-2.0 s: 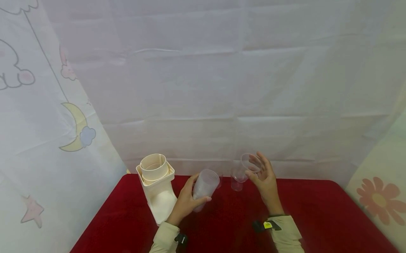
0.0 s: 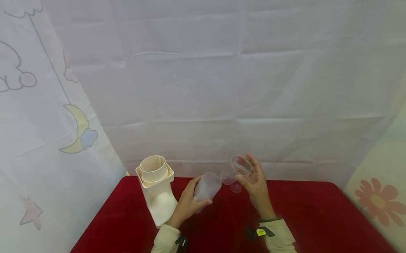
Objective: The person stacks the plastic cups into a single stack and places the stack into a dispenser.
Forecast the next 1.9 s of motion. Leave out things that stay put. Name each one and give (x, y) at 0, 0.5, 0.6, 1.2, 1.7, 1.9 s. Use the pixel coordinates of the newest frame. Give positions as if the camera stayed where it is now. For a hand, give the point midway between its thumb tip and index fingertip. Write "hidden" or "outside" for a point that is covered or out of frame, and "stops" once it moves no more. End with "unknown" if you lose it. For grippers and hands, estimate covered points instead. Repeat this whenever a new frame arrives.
clear plastic cup: (236, 169) (232, 171) (231, 171) (226, 172) (224, 174) (222, 175)
right hand: (246, 166) (242, 167) (241, 168) (237, 170) (234, 171) (234, 171)

